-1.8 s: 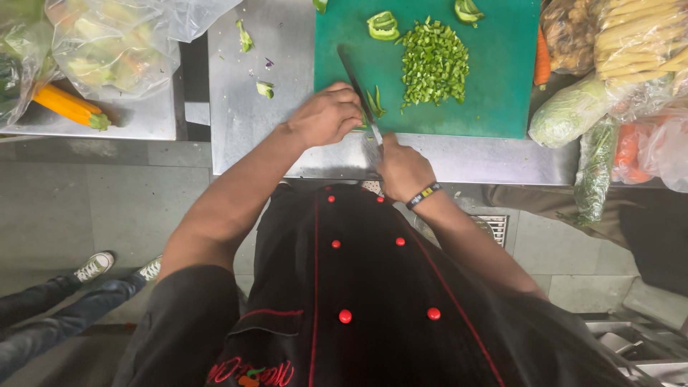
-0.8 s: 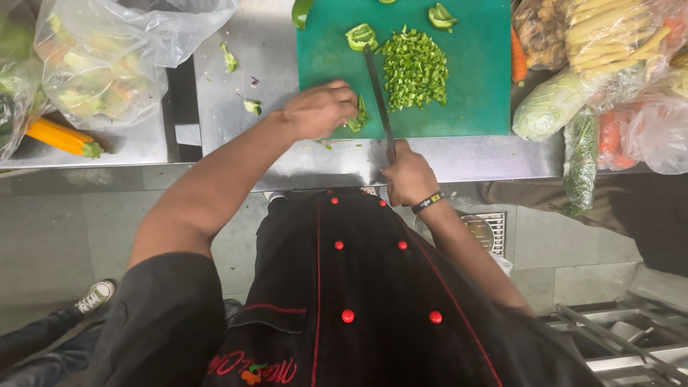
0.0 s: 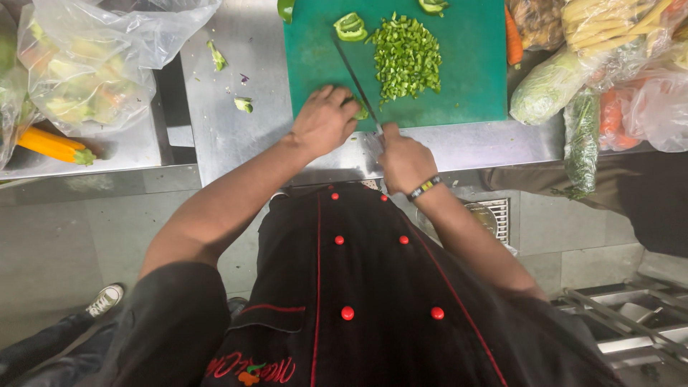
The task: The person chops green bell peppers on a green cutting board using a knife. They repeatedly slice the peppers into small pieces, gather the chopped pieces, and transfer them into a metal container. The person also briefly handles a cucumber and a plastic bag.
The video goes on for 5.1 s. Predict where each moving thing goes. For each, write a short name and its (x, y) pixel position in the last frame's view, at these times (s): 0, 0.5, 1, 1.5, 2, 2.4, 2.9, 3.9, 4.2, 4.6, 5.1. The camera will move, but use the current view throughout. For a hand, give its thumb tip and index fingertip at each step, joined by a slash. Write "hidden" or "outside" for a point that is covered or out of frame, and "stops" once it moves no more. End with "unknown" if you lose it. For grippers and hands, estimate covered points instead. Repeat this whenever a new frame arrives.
long kitchen knife: (361, 95) (357, 99) (355, 92) (347, 96) (349, 91) (346, 101) (347, 92) (411, 71) (470, 68) (464, 83) (486, 82)
left hand: (352, 124)/(355, 111) (355, 122)/(355, 111) (354, 126)/(354, 110) (347, 120)/(347, 110) (344, 122)/(345, 108) (339, 116)/(338, 114) (336, 116)/(339, 113) (328, 161)/(326, 146) (351, 140)/(351, 126) (380, 54)/(386, 39) outside
right hand: (383, 165)/(390, 137) (381, 148)/(383, 132) (374, 158)/(379, 136) (373, 148)/(376, 129) (374, 167)/(376, 140) (363, 159)/(372, 138) (369, 168)/(371, 138) (420, 164)/(414, 151) (431, 151)/(430, 140) (435, 149)/(430, 142) (440, 155)/(440, 146)

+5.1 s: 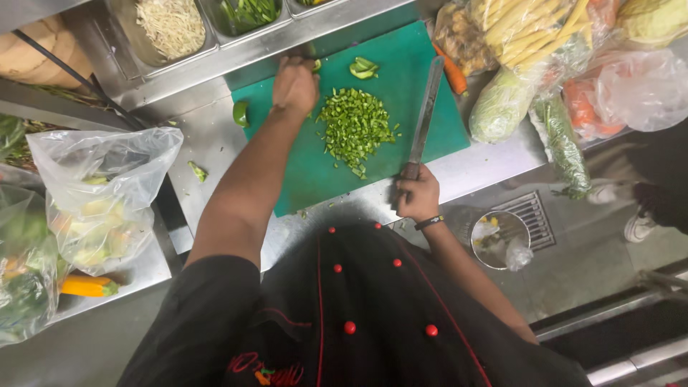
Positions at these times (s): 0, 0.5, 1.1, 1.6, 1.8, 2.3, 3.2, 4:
long kitchen knife: (424, 118) (418, 118) (345, 154) (323, 183) (319, 173) (312, 182) (301, 174) (299, 169)
green bell pepper piece: (315, 66) (297, 174) (283, 182) (284, 174) (286, 174) (290, 174) (295, 179) (295, 178)
left hand: (317, 76)/(314, 64) (294, 182)/(297, 177) (279, 195)/(281, 178) (286, 186)/(290, 177) (299, 185)/(294, 183) (297, 187)/(299, 183) (300, 191)/(298, 186) (297, 192)/(295, 188)
right hand: (404, 192)/(401, 184) (397, 197)/(394, 188) (376, 221)/(366, 220) (359, 225)/(351, 201) (362, 234)/(347, 222) (365, 229)/(347, 198) (336, 207)/(336, 197) (339, 221)/(334, 214)

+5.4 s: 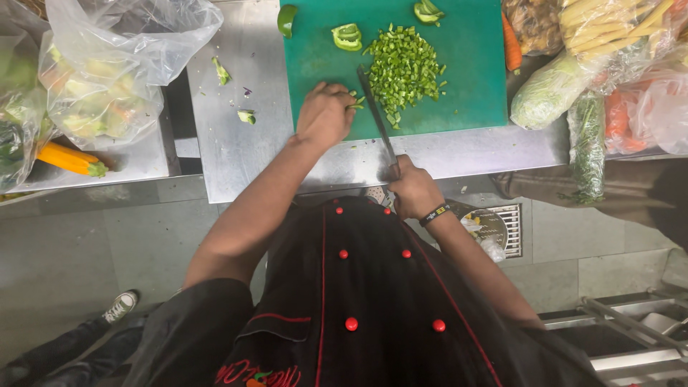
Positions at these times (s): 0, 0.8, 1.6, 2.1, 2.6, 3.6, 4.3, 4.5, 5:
long kitchen knife: (380, 124) (339, 129) (328, 129) (354, 102) (380, 119) (365, 113) (356, 101) (360, 116) (348, 107)
green bell pepper piece: (356, 101) (330, 115) (328, 116) (339, 110) (351, 102) (356, 114) (348, 113) stops
left hand: (351, 111)/(352, 103) (306, 130)/(309, 124) (311, 130)/(312, 127) (323, 120)/(318, 108) (353, 113)/(344, 99) (347, 115)/(348, 114) (347, 121)/(346, 108) (345, 117)/(344, 115) (346, 119)/(345, 117)
right hand: (400, 198)/(393, 192) (371, 187)/(373, 170) (359, 178)/(361, 162) (381, 186)/(373, 179) (402, 198)/(399, 192) (390, 169)/(395, 156) (386, 178)/(388, 146) (381, 166)/(390, 162) (376, 166)/(380, 142)

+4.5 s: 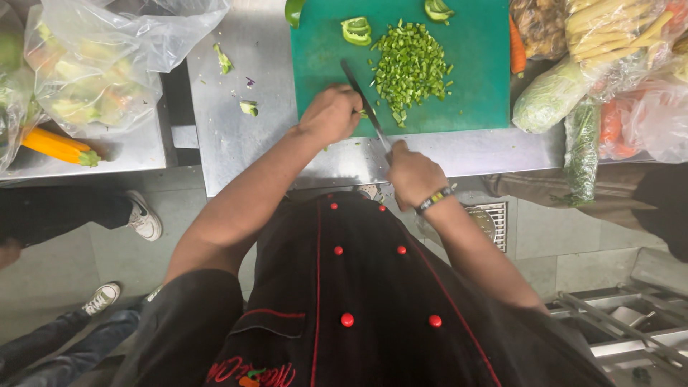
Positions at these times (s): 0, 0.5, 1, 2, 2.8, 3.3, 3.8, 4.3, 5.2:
long kitchen knife: (370, 114) (357, 104) (362, 114) (355, 112) (354, 80) (366, 108) (471, 67) (475, 99) (358, 116)
dark green bell pepper piece: (294, 11) (294, 11) (294, 11) (294, 11) (294, 11) (294, 11) (294, 11) (294, 11) (328, 114)
left hand: (355, 114)/(354, 111) (356, 116)/(355, 114) (348, 119)/(347, 119) (345, 123)/(345, 123) (328, 142)/(325, 140) (322, 145)/(317, 145) (358, 139)/(350, 125) (420, 72)/(427, 53) (320, 118)/(317, 106)
right hand: (389, 166)/(398, 162) (381, 165)/(387, 140) (390, 188)/(389, 157) (385, 189)/(383, 154) (392, 148)/(396, 123) (400, 176)/(397, 161) (438, 161)/(433, 150) (450, 179)/(448, 165) (403, 195)/(387, 183)

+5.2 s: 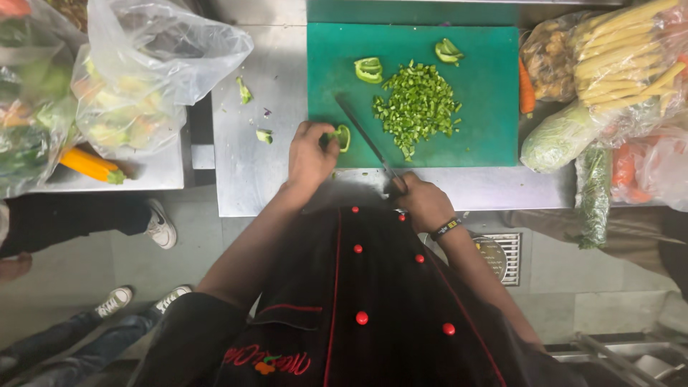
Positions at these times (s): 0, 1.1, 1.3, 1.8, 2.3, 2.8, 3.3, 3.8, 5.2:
long kitchen knife: (369, 142) (368, 151) (360, 136) (357, 135) (358, 136) (357, 134) (353, 131) (350, 136) (379, 124)
dark green bell pepper piece: (340, 138) (351, 131) (354, 133) (354, 137) (354, 137) (353, 138) (353, 137) (351, 138) (375, 132)
left hand: (333, 142)/(331, 131) (354, 149)/(351, 143) (352, 149)/(352, 145) (353, 152)/(354, 146) (351, 151)/(356, 144) (349, 152)/(350, 148) (348, 152)/(349, 148) (346, 154)/(347, 148) (369, 149)/(369, 142)
right hand: (408, 218)/(394, 206) (390, 191)/(391, 178) (384, 184)/(382, 167) (383, 184)/(384, 174) (382, 185)/(388, 177) (382, 191)/(387, 172) (374, 188)/(379, 165) (376, 190)/(379, 175) (409, 201)/(407, 163)

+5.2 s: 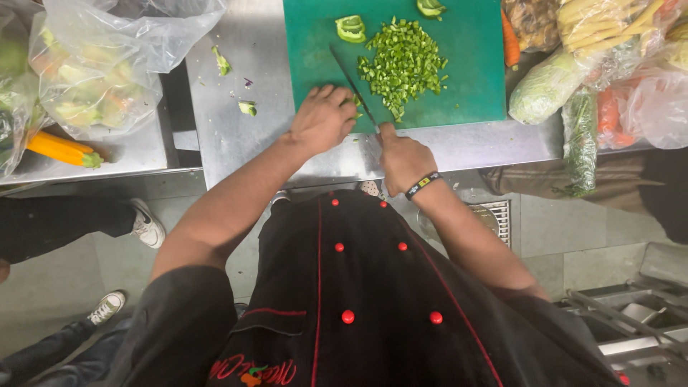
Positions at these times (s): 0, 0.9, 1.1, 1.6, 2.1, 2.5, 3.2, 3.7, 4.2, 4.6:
long kitchen knife: (360, 97) (361, 108) (351, 103) (352, 97) (349, 112) (344, 106) (341, 104) (344, 100) (337, 102) (337, 97)
dark green bell pepper piece: (356, 105) (352, 112) (354, 111) (347, 118) (346, 117) (348, 115) (347, 112) (344, 114) (347, 110) (348, 108)
left hand: (351, 125)/(351, 117) (346, 125)/(349, 120) (348, 124)/(351, 119) (349, 131)/(348, 118) (340, 128)/(338, 121) (342, 126)/(341, 117) (340, 125)/(338, 119) (335, 128)/(334, 116) stops
right hand: (397, 176)/(392, 136) (393, 191)/(392, 156) (372, 160)/(377, 138) (374, 182)/(377, 148) (375, 165)/(378, 152) (371, 167)/(375, 147) (373, 164)/(379, 145) (380, 182)/(371, 151) (365, 159)/(371, 144) (367, 169)/(370, 143)

